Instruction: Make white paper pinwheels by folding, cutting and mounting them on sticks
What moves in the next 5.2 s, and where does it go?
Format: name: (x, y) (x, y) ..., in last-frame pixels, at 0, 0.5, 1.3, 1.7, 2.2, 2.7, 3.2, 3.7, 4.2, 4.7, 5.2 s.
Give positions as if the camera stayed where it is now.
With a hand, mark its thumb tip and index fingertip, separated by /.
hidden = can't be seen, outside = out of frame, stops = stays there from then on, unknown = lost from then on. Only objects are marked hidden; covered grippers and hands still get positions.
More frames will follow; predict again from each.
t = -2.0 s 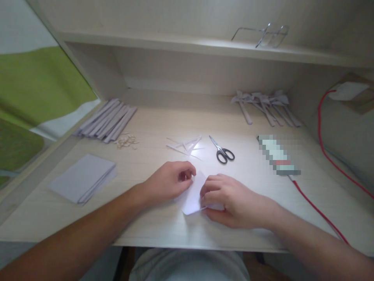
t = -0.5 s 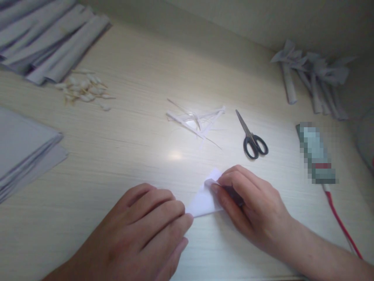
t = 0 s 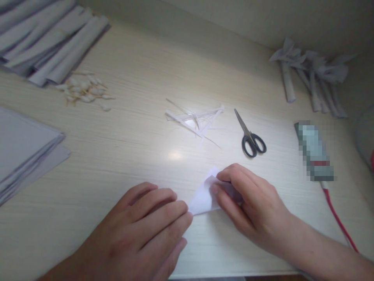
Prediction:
folded white paper triangle: (205, 197) (208, 209) (208, 205) (209, 204) (213, 202) (219, 196) (218, 198) (220, 201) (219, 201) (232, 199) (225, 198)
left hand: (180, 233)/(195, 226) (186, 250)/(194, 251) (183, 250)/(204, 242) (184, 247)/(205, 242) (190, 255)/(208, 249) (189, 256)/(208, 250) (179, 258)/(205, 248) (179, 265)/(202, 254) (183, 270)/(203, 265) (215, 220)/(226, 202) (210, 206)/(219, 193)
right hand: (219, 189)/(217, 189) (218, 192)/(218, 196) (218, 192)/(216, 195) (218, 192)/(216, 194) (219, 208)/(219, 204) (195, 271)/(204, 214) (212, 246)/(229, 198) (199, 274)/(199, 224) (232, 231)/(240, 194) (240, 229)/(244, 199) (233, 203)/(234, 185)

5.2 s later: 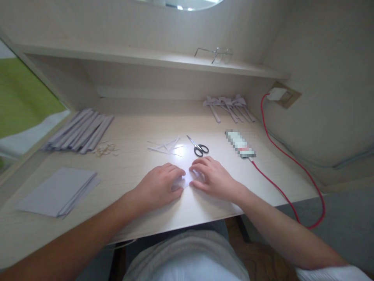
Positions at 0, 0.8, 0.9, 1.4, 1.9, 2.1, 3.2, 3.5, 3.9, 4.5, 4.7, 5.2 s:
folded white paper triangle: (187, 180) (182, 170) (180, 163) (177, 162) (183, 169) (184, 170) (188, 173) (188, 173) (188, 173) (188, 164) (183, 166) (184, 172)
left hand: (179, 187)/(184, 179) (177, 171)/(180, 168) (177, 166)/(177, 164) (174, 157)/(173, 160) (181, 166)/(181, 169) (182, 166)/(182, 172) (183, 171)/(182, 179) (183, 172)/(181, 179) (184, 172)/(181, 180) (178, 163)/(174, 173) (171, 158)/(169, 168) (173, 160)/(172, 169)
right hand: (192, 182)/(191, 173) (191, 169)/(186, 169) (191, 164)/(187, 165) (192, 160)/(185, 159) (186, 160)/(186, 164) (186, 161)/(187, 165) (188, 165)/(191, 166) (188, 165)/(192, 165) (189, 164)/(193, 165) (194, 156)/(198, 148) (192, 160)/(192, 152) (187, 165)/(189, 169)

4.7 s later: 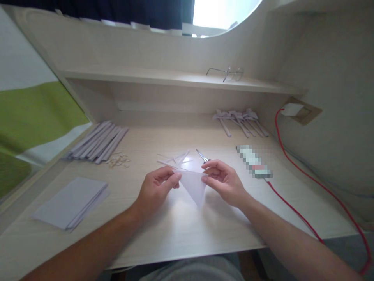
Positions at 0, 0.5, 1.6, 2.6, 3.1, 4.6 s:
folded white paper triangle: (193, 183) (194, 191) (192, 182) (193, 199) (192, 199) (185, 181)
left hand: (181, 174)/(178, 185) (183, 177)/(181, 186) (185, 178)/(182, 186) (188, 185)/(193, 183) (187, 187)/(193, 184) (182, 174)/(182, 178)
right hand: (202, 178)/(203, 169) (198, 183)/(199, 187) (200, 178)/(203, 187) (196, 184)/(197, 189) (196, 184)/(198, 189) (197, 180)/(200, 187)

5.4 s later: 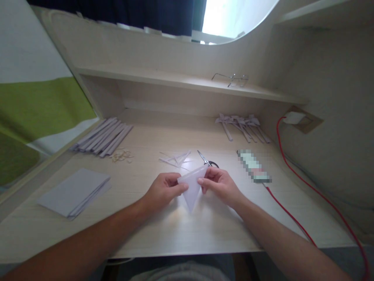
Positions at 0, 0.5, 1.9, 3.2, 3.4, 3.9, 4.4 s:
folded white paper triangle: (192, 186) (195, 184) (195, 184) (192, 175) (192, 179) (193, 187) (191, 184)
left hand: (189, 187)/(184, 193) (192, 187)/(187, 195) (192, 187)/(185, 194) (193, 186)/(196, 188) (193, 189)/(197, 189) (192, 196)/(193, 199) (192, 185)/(192, 192)
right hand: (197, 181)/(198, 181) (197, 179)/(195, 184) (202, 175)/(201, 181) (196, 185)/(198, 190) (198, 183)/(199, 185) (204, 172)/(207, 176) (200, 178)/(202, 183)

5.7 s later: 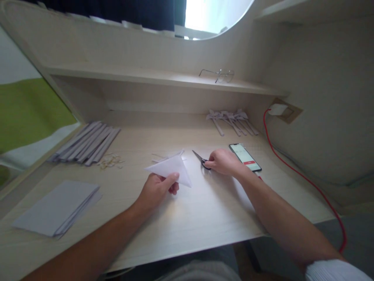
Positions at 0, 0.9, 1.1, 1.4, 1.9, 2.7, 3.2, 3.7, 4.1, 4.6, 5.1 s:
folded white paper triangle: (172, 169) (157, 154) (152, 155) (160, 160) (159, 158) (156, 155) (160, 159) (163, 162) (163, 165) (152, 157) (148, 157)
black-handled scissors: (203, 161) (187, 175) (185, 175) (195, 173) (201, 167) (212, 167) (190, 156) (188, 163) (188, 164) (193, 164) (190, 177)
left hand: (180, 174)/(177, 188) (165, 157)/(165, 167) (161, 157)/(161, 168) (166, 164)/(166, 178) (165, 163)/(165, 177) (164, 159)/(165, 167) (171, 166)/(169, 173) (176, 172)/(174, 181) (176, 174)/(175, 182) (169, 165)/(166, 178) (167, 164)/(164, 179)
right hand: (207, 164)/(212, 167) (196, 161)/(203, 166) (188, 186)/(195, 188) (197, 177)/(211, 180) (198, 170)/(211, 167) (214, 170)/(216, 174) (183, 172)/(188, 166) (180, 181)/(188, 171) (180, 180)/(186, 172) (187, 174)/(194, 174) (186, 194)/(193, 190)

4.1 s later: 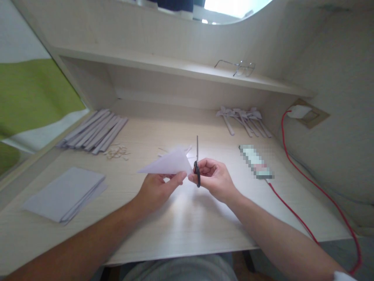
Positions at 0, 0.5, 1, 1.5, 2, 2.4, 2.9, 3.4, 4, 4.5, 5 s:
folded white paper triangle: (171, 162) (160, 153) (157, 152) (159, 153) (160, 155) (159, 155) (159, 154) (159, 155) (163, 157) (169, 162) (170, 162)
black-handled scissors: (198, 164) (203, 164) (198, 178) (195, 183) stops
left hand: (184, 173)/(181, 181) (177, 163)/(173, 176) (175, 162)/(171, 177) (175, 165)/(173, 178) (179, 167)/(174, 175) (178, 165)/(173, 178) (175, 163)/(173, 179) (176, 162)/(173, 176) (178, 166)/(174, 180) (183, 173)/(178, 182) (184, 174)/(179, 178)
right hand: (188, 180)/(195, 172) (196, 175)/(203, 174) (193, 196)/(200, 191) (189, 202)/(195, 195) (188, 203)/(196, 195) (187, 200)/(198, 195) stops

